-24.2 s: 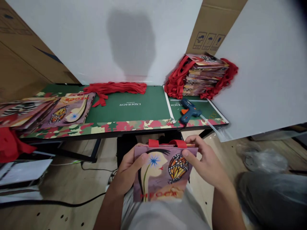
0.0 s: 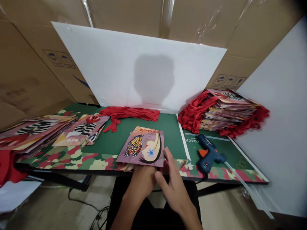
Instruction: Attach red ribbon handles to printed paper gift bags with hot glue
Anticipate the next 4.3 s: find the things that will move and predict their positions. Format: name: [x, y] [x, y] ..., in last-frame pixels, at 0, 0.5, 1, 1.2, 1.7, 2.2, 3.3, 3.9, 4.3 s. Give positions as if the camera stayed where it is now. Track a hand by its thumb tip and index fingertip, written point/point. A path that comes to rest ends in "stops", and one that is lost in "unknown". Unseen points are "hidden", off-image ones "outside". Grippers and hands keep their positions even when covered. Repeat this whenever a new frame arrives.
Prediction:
butterfly print gift bag without handles: [143, 147] [144, 141] [145, 137] [144, 139] [145, 138] [146, 139] stops
left hand: [158, 168]/[165, 157] [130, 155]/[122, 141] [130, 150]/[123, 136] [130, 153]/[121, 140] [125, 153]/[132, 137] [128, 152]/[139, 138] [133, 155]/[140, 140] [125, 152]/[136, 138] [127, 148]/[136, 138]
right hand: [157, 169]/[165, 149] [161, 151]/[161, 136] [159, 150]/[164, 135] [157, 161]/[154, 155] [149, 154]/[145, 151] [147, 161]/[143, 158] [145, 181]/[141, 168] [146, 177]/[142, 165] [146, 179]/[142, 165]

